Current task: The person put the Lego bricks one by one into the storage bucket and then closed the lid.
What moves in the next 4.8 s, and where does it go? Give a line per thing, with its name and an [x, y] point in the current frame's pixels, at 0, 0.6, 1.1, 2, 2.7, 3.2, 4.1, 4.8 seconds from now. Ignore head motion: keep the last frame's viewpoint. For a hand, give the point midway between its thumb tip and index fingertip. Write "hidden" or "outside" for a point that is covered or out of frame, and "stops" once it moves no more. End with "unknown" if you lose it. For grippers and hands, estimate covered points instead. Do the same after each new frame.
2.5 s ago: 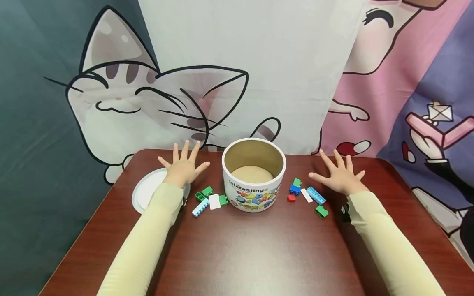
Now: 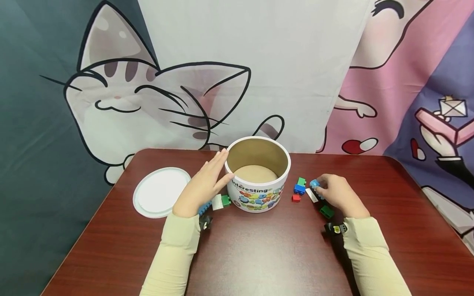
long light blue Lego brick: [316, 187] [308, 176] [307, 164] [271, 146] [242, 174] stops
right hand: [316, 187] [309, 177] [309, 161] [273, 143] [258, 145] [279, 148] [297, 174] [299, 181]

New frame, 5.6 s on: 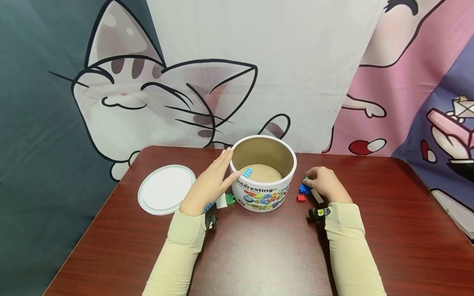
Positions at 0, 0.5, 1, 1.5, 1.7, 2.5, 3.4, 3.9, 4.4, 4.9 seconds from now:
small green Lego brick: [305, 182] [305, 180] [306, 180] [307, 171] [307, 165] [303, 147] [277, 151] [252, 178] stops
right hand: [306, 179] [305, 179] [304, 179] [305, 170] [306, 164] [301, 146] [275, 152] [271, 147] [284, 149] [300, 166]

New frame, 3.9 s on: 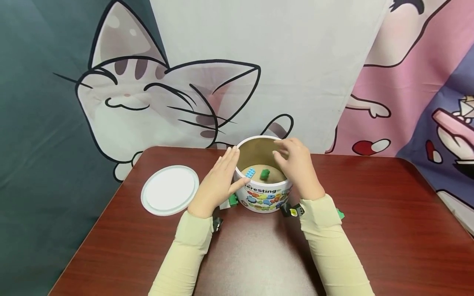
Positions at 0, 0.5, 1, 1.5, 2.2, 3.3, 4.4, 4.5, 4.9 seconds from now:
dark blue Lego brick: [308, 191] [308, 191] [308, 191] [308, 191] [306, 189] [306, 184] [307, 161] [307, 158] [307, 154]
right hand: [275, 148] [288, 150] [304, 167] [304, 184] [304, 192] [303, 185] [305, 159] [306, 156] [304, 151]

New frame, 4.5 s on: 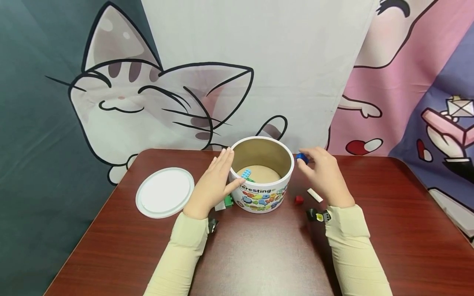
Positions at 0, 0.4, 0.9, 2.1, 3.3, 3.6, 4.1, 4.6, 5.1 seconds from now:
dark blue Lego brick: [301, 158] [300, 154] [281, 157] [272, 177] stops
narrow white Lego brick: [315, 195] [315, 195] [315, 195] [315, 195] [315, 195] [315, 197] [312, 194] [311, 192] [307, 188]
right hand: [299, 156] [298, 151] [280, 155] [274, 146] [308, 186] [310, 193] [312, 194] [312, 193] [309, 190]

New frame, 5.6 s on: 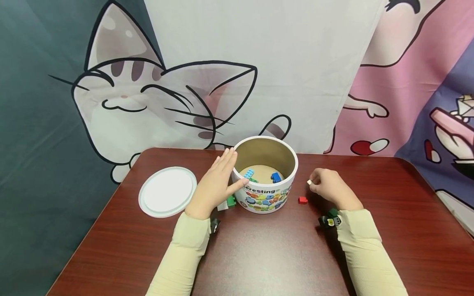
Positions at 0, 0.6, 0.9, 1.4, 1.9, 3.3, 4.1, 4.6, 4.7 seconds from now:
narrow white Lego brick: [310, 183] [306, 171] [305, 164] [300, 157] [282, 155] [257, 179] stops
right hand: [311, 185] [308, 172] [306, 164] [302, 158] [283, 157] [290, 150] [302, 186] [302, 201] [302, 202]

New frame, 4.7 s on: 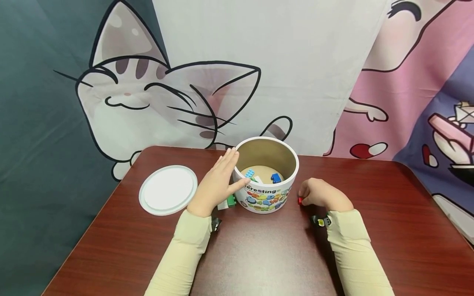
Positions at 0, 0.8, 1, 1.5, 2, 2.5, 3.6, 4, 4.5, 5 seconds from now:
small red Lego brick: [301, 200] [300, 198] [300, 196] [302, 186] [304, 169] [310, 155] [270, 151] [264, 176] stops
right hand: [302, 203] [301, 200] [301, 198] [303, 189] [306, 170] [310, 155] [268, 154] [267, 154] [281, 153] [294, 167]

